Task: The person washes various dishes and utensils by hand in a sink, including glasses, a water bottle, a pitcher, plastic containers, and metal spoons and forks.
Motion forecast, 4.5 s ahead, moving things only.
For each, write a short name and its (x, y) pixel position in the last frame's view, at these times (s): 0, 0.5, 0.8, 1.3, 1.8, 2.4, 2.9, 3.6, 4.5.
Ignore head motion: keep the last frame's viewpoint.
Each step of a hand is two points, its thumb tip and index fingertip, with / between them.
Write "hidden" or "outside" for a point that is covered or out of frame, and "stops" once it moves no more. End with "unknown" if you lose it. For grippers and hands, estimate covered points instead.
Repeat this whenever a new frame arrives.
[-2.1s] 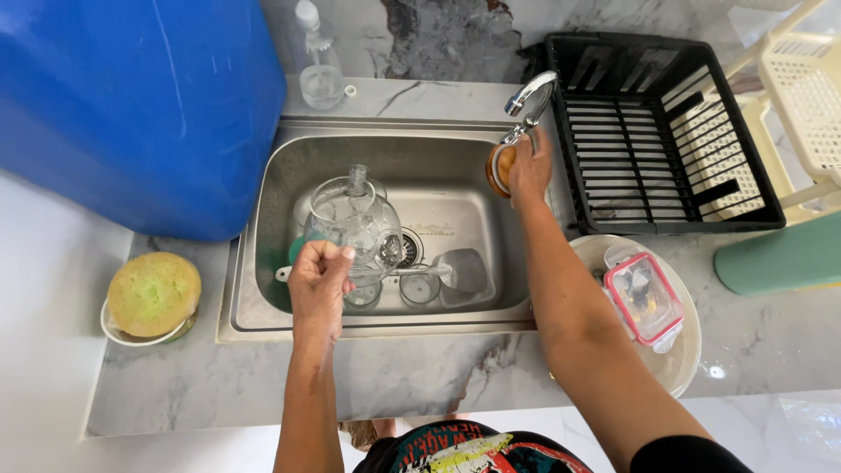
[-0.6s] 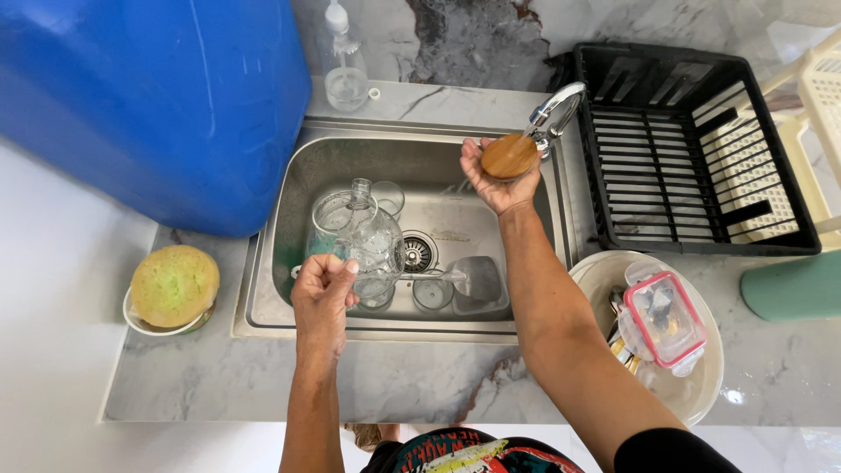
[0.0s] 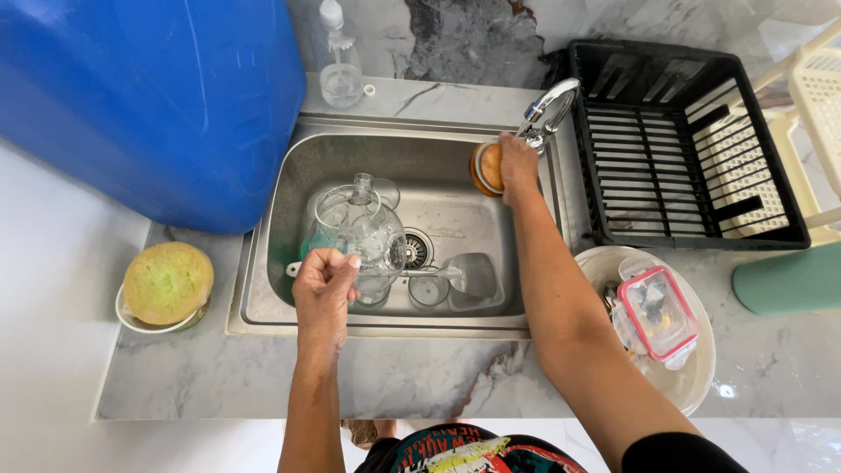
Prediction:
clear glass pitcher: (357, 236) (383, 229) (385, 232) (365, 208) (376, 138) (368, 207) (423, 220) (434, 220) (445, 200)
round wooden lid: (488, 168) (513, 176) (494, 190) (479, 196) (477, 199) (478, 177) (457, 189) (465, 207) (409, 176)
left hand: (358, 265)/(345, 272) (385, 264)/(370, 269) (391, 271)/(377, 275) (401, 250)/(383, 258) (387, 214)/(393, 231) (394, 241)/(377, 239) (431, 245)/(410, 261) (444, 259)/(426, 270) (453, 229)/(446, 218)
right hand: (497, 128)/(498, 141) (530, 134)/(527, 130) (492, 163)/(525, 148) (464, 187)/(483, 175) (474, 212)/(487, 194) (470, 195)/(488, 180) (455, 233)/(458, 202) (445, 248)/(442, 175) (464, 240)/(472, 232)

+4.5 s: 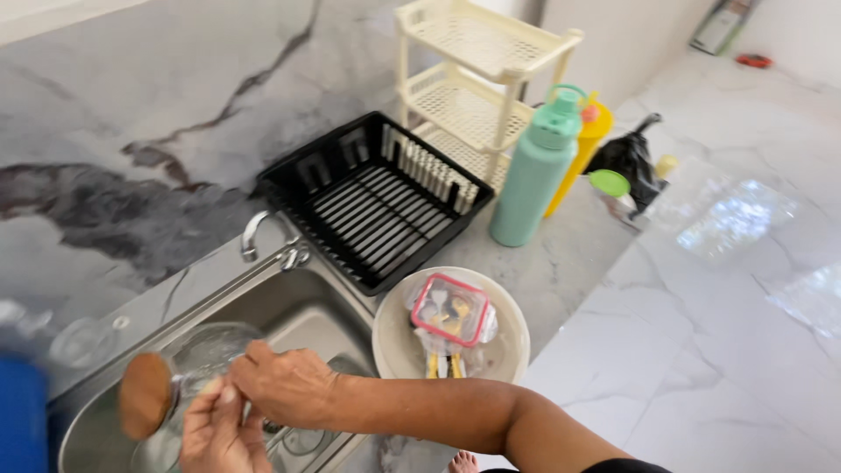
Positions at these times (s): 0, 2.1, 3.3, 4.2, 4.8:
metal spatula: (254, 449) (254, 449) (225, 427) (242, 393) (250, 370)
left hand: (231, 396)/(222, 390) outside (246, 415)/(249, 410) (265, 387)/(266, 374) (270, 368)/(272, 355)
right hand: (250, 394)/(251, 383) (288, 261)/(277, 254) (231, 258)/(241, 230) (302, 251)/(291, 260) (282, 251)/(279, 260)

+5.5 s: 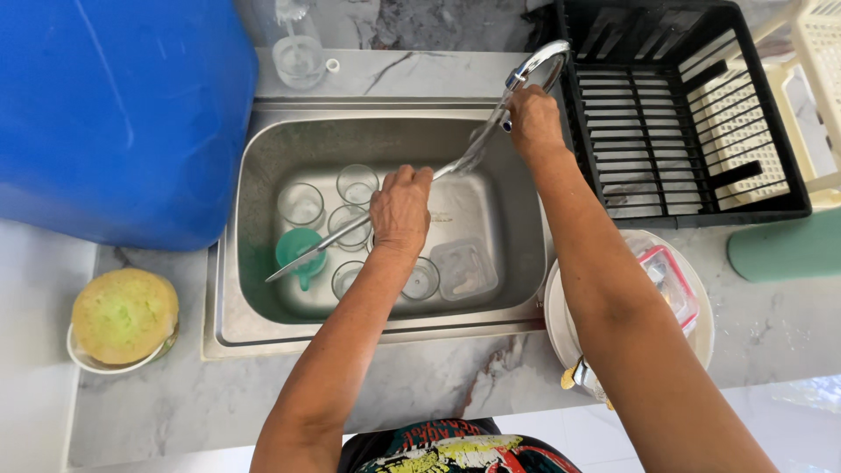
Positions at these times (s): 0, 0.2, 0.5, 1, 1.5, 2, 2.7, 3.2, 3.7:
metal spatula: (401, 194) (400, 183) (399, 176) (407, 187) (438, 156) (436, 108) (386, 132) (362, 124) (535, 159)
left hand: (409, 208)/(428, 186) (422, 180)/(427, 175) (426, 162)/(426, 159) (426, 187)/(430, 176) (450, 163)/(442, 148) (462, 115)/(457, 113) (395, 127)/(392, 120) (372, 124)/(357, 112) (467, 150)/(466, 150)
right hand: (515, 105)/(503, 116) (506, 105)/(513, 105) (512, 107)/(513, 106) (536, 110)/(533, 99) (496, 114)/(474, 119) (456, 139)/(448, 106) (471, 146)/(477, 112) (463, 196)/(458, 162) (612, 215)/(581, 192)

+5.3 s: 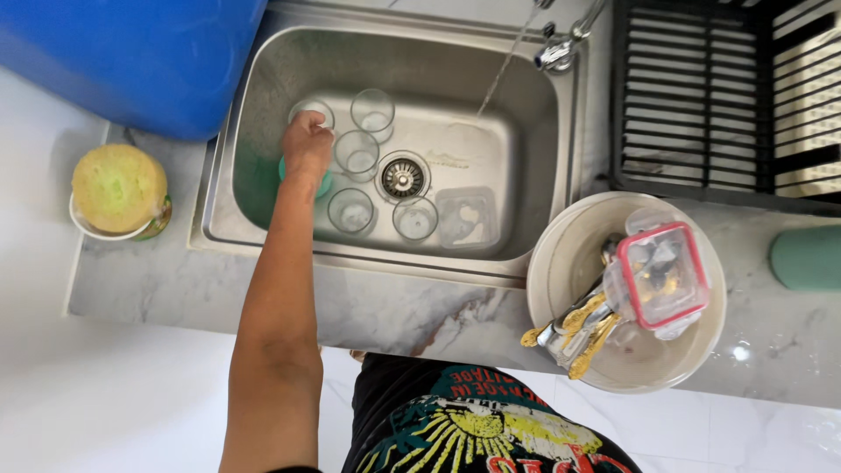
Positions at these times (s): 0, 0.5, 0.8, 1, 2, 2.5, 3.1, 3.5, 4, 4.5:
metal spatula: hidden hidden hidden (790, 68) (785, 129) (821, 127) (838, 138) (813, 121) stops
green plastic cup: (302, 179) (308, 171) (306, 169) (287, 150) (507, 85) (508, 81) (512, 67) (487, 76) (462, 60) (493, 53)
left hand: (336, 125)/(327, 110) (309, 216)/(300, 188) (297, 192)/(302, 188) (282, 183)/(280, 175) (490, 100)/(488, 96) (484, 94)/(487, 95) (457, 114)/(490, 97) (457, 105)/(462, 64) (385, 204)/(379, 165) (390, 203)/(388, 163)

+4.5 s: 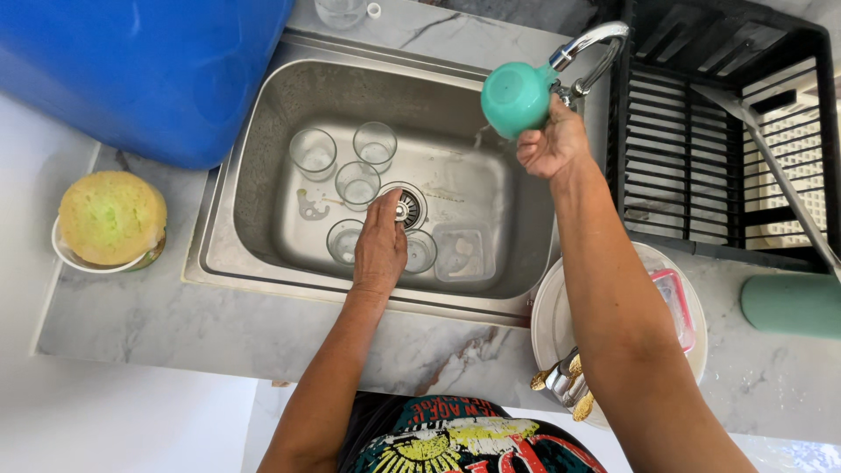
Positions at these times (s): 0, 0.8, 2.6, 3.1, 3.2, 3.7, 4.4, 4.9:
green plastic cup: (515, 100) (539, 106) hidden hidden hidden hidden hidden hidden
clear drinking glass: (418, 251) (418, 251) (418, 251) (418, 251) (417, 253) (430, 213) (530, 129) (492, 138)
left hand: (399, 232)/(401, 193) (484, 184)/(471, 108) (382, 248)/(365, 217) (395, 270)/(404, 249) (389, 271)/(403, 256) (426, 221)/(408, 226) (515, 129)/(499, 144) (473, 160)/(450, 120)
right hand: (554, 96)/(528, 115) (534, 137)/(541, 121) unknown

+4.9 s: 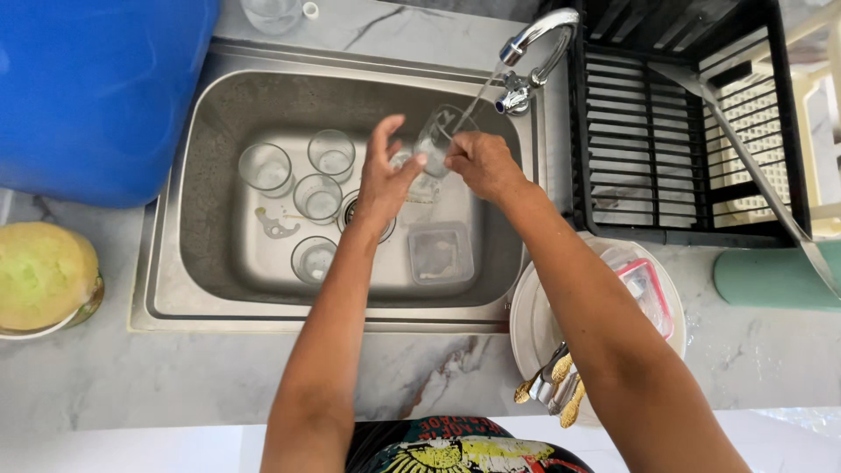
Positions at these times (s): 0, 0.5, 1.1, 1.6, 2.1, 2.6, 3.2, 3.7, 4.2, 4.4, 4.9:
clear drinking glass: (444, 141) (450, 147) (451, 153) (465, 133) (477, 131) (475, 124) (486, 125) (493, 121) (500, 122) (499, 112) (472, 84)
clear square plastic container: (440, 252) (440, 252) (440, 252) (440, 252) (440, 252) (440, 252) (440, 252) (440, 252) (440, 252) (440, 252) (440, 225)
left hand: (429, 164)/(401, 123) (409, 216)/(388, 185) (433, 144)/(428, 139) (464, 121)/(464, 134) (485, 136)/(469, 127) (468, 87)/(457, 116) (495, 121)/(452, 108) (456, 207)/(418, 179) (436, 244)/(421, 215) (415, 235)/(415, 217) (410, 219)/(406, 203)
right hand: (446, 163)/(449, 170) (455, 159)/(456, 164) (468, 151)/(472, 153) (510, 121)/(501, 100) (569, 102)/(556, 83) (552, 139)/(538, 128) (474, 177)/(515, 117) (492, 113)/(496, 134) (457, 156)/(490, 119) (500, 89)/(484, 134) (484, 66)/(462, 116)

